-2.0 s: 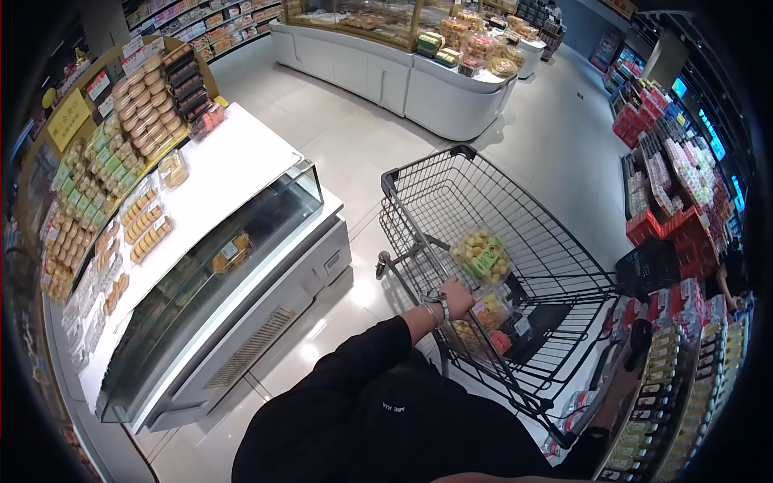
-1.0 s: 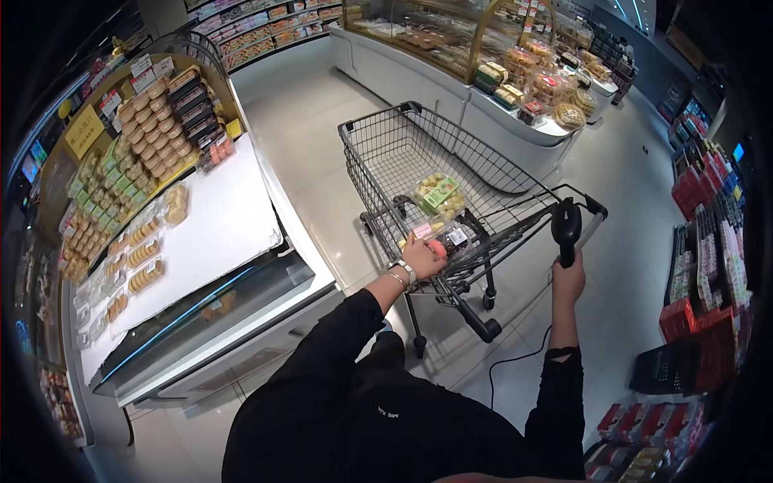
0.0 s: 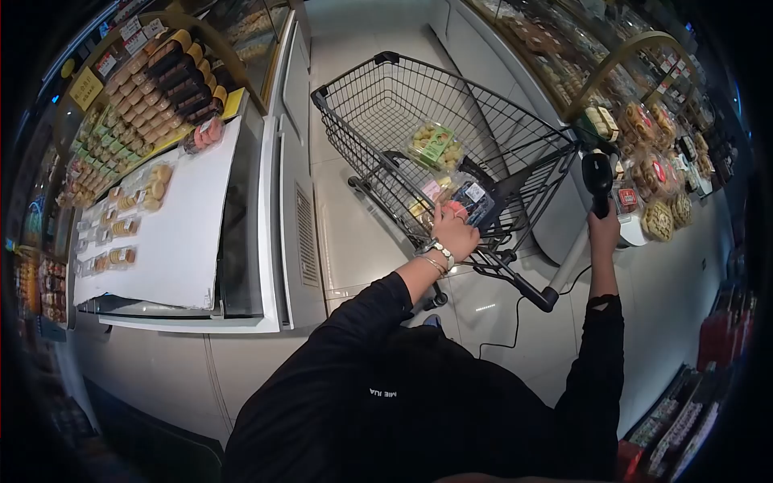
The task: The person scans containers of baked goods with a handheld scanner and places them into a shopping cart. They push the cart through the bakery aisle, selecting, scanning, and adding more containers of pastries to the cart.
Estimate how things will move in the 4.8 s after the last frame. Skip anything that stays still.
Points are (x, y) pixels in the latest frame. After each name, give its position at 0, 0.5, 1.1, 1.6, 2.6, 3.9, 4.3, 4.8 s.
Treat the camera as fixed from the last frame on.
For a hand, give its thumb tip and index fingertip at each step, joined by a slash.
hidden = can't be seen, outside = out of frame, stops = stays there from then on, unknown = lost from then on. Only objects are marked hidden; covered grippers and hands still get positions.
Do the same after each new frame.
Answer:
wire shopping cart: (441, 169) (439, 142) (435, 129) (435, 137) stops
black handheld barcode scanner: (598, 181) (594, 140) (675, 96) (499, 142) (492, 160) stops
clear box of golden-brown pastries: hidden hidden (447, 150) (450, 185) (440, 164) (433, 153) (431, 162) (429, 148)
clear box of pink and chocolate donuts: (466, 204) (466, 204) (466, 204) (466, 204) (465, 250) (457, 226) (462, 226) (463, 221)
left hand: (474, 233)/(466, 233) (441, 175)/(436, 176) (393, 149)/(385, 157) (459, 185)/(454, 187) (437, 160)/(426, 160) (435, 144)/(432, 154) (433, 150)/(434, 160) (428, 133)/(430, 145)
right hand: (594, 213)/(606, 199) (597, 164)/(604, 152) (658, 90)/(662, 99) (493, 151)/(494, 153) (483, 174)/(486, 172) (483, 169)/(482, 171) (484, 174)/(481, 177) (484, 180)/(484, 181)

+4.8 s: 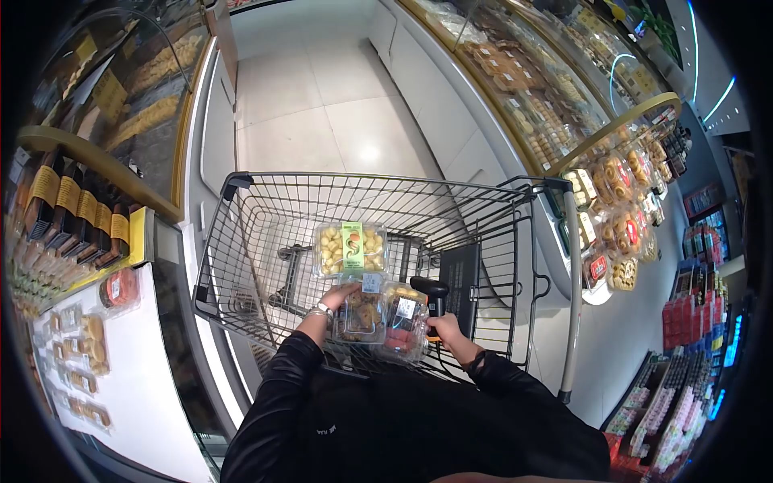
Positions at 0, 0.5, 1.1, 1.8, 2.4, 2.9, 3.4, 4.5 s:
wire shopping cart: (374, 268) (374, 268) (374, 268) (374, 268) (374, 268) (374, 268) (374, 268) (343, 284)
black handheld barcode scanner: (434, 296) (450, 285) (190, 305) (102, 348) (116, 386) (109, 372) (144, 301) (394, 226)
clear box of golden-brown pastries: (361, 309) (338, 289) (134, 426) (155, 439) (140, 405) (136, 397) stops
clear box of pink and chocolate donuts: (405, 326) (408, 311) (222, 359) (148, 365) (117, 360) (113, 345) (123, 347) (123, 347)
left hand: (359, 284)/(361, 286) (314, 273)/(333, 273) (118, 434)/(122, 419) (148, 451)/(148, 450) (149, 413)/(129, 419) (142, 402)/(126, 412) (174, 445)/(148, 443) (319, 366)/(313, 356)
right hand: (427, 321)/(427, 321) (439, 308)/(435, 302) (215, 354)/(211, 343) (116, 358)/(118, 353) (127, 380)/(117, 373) (125, 374)/(113, 358) (160, 337)/(153, 303) (394, 251)/(394, 247)

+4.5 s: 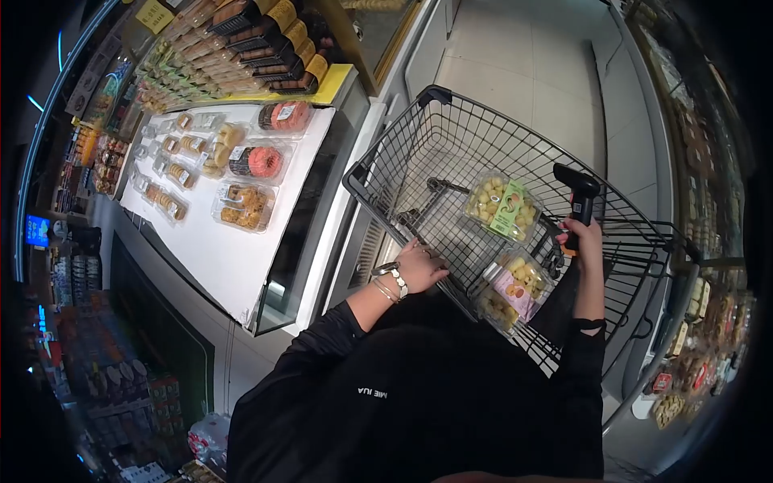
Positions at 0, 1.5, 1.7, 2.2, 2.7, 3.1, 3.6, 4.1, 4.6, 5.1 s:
wire shopping cart: (501, 223) (504, 242) (504, 242) (523, 239) (497, 272) (477, 312) (490, 381) (515, 407) (517, 415) outside
black handheld barcode scanner: (580, 199) (556, 279) (569, 270) (656, 379) hidden (638, 465) (613, 447) (639, 421) (621, 445) (640, 476)
box of mini cakes with pink label: (512, 290) (499, 308) (500, 303) (522, 283) stops
left hand: (444, 273)/(443, 262) (499, 292)/(494, 275) (498, 283)/(494, 262) (477, 294)/(461, 293) (455, 316)/(450, 303) (445, 347)/(439, 335) (459, 412)/(452, 402) (499, 437)/(493, 431) (477, 448)/(471, 444) outside
right hand: (570, 219)/(570, 216) (540, 290)/(544, 288) (554, 287)/(559, 284) (638, 402)/(642, 393) unknown

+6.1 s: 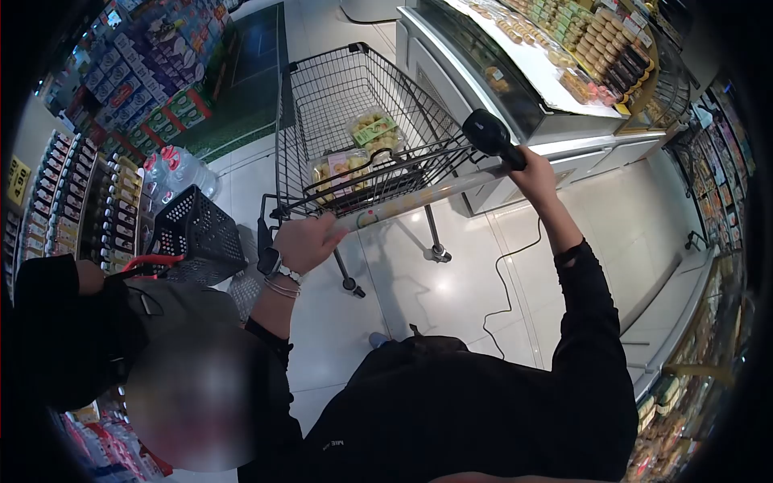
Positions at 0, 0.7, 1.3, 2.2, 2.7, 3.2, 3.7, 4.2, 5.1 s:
wire shopping cart: (356, 139) (319, 70) (307, 37) (325, 12) (338, 2) outside outside outside outside
black handheld barcode scanner: (493, 138) (369, 34) (337, 6) outside outside outside outside outside outside
left hand: (342, 229)/(328, 229) (255, 79)/(250, 91) (257, 35)/(253, 43) (269, 4)/(265, 7) outside outside outside outside outside
right hand: (506, 166)/(513, 152) (372, 48)/(383, 46) (338, 14)/(344, 13) outside outside outside outside outside outside

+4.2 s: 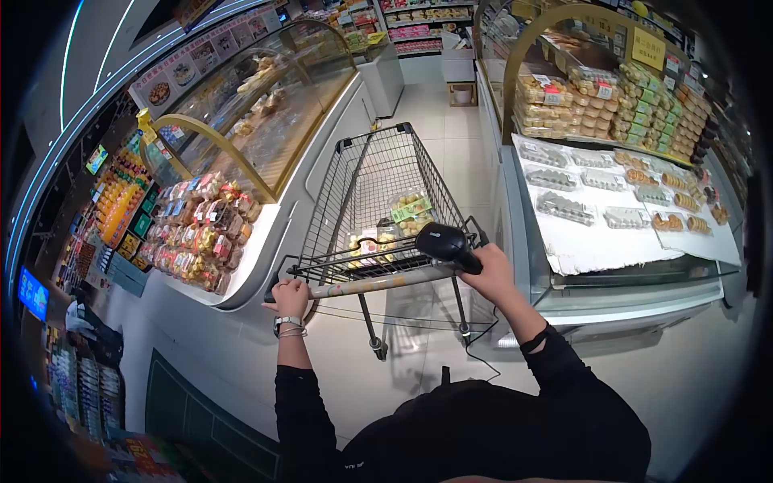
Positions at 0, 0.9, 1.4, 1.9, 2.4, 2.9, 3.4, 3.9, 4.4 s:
wire shopping cart: (380, 215) (394, 147) (388, 145) (379, 163) (394, 171) (397, 184) stops
black handheld barcode scanner: (448, 246) (378, 145) (383, 123) (419, 94) (409, 113) (364, 75) (372, 133) (376, 134) (380, 134)
box of mini cakes with pink label: (372, 248) (372, 248) (372, 248) (372, 248) (372, 248) (372, 248) (368, 145) stops
left hand: (304, 286)/(306, 287) (306, 153)/(306, 156) (328, 140)/(310, 144) (311, 141)/(303, 143) (309, 142)/(298, 134) (349, 102)/(342, 92) (362, 155)/(353, 162) (367, 163)/(361, 165) (367, 152)/(362, 159)
right hand: (460, 274)/(467, 262) (381, 159)/(388, 153) (384, 133)/(386, 131) (417, 100)/(419, 102) (418, 111)/(420, 110) (368, 77)/(368, 81) (375, 132)/(374, 137) (377, 135)/(376, 140) (381, 135)/(380, 140)

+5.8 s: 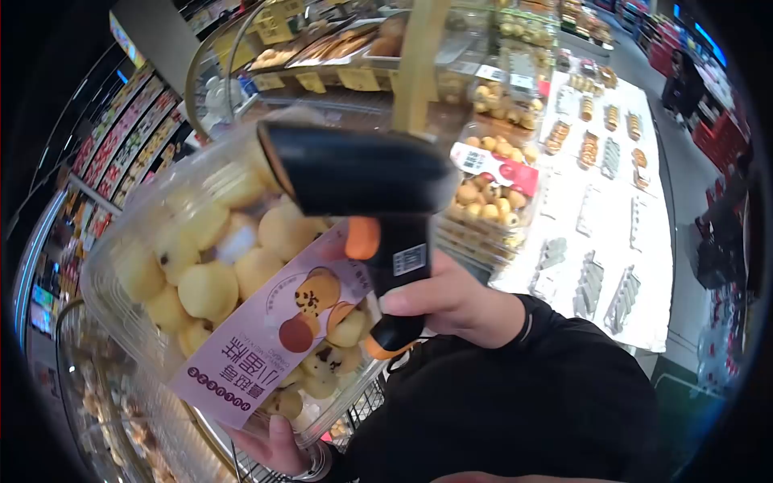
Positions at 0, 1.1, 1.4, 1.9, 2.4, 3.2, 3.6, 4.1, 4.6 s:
black handheld barcode scanner: (380, 205) (595, 133) (581, 146) (614, 161) (216, 353) (305, 417) (291, 418) (267, 411) (258, 366)
box of mini cakes with pink label: (248, 296) (506, 132) (505, 127) (459, 147) stops
box of mini cakes with red label: hidden hidden hidden (287, 404) (305, 423) (314, 423) (309, 424) (284, 433) (211, 399)
left hand: (270, 419)/(207, 383) (453, 160)/(439, 139) (486, 185)/(467, 147) (420, 249)/(389, 204) (280, 434)/(285, 430) (339, 425)/(340, 435) (331, 434)/(338, 439) (299, 449)/(302, 454) (227, 433)/(219, 429)
right hand: (384, 301)/(329, 230) (593, 155)/(573, 136) (576, 171)/(559, 147) (601, 206)/(584, 156) (242, 377)/(237, 365) (312, 416)/(315, 413) (298, 419)/(302, 418) (273, 420)/(277, 422) (269, 396)/(263, 385)

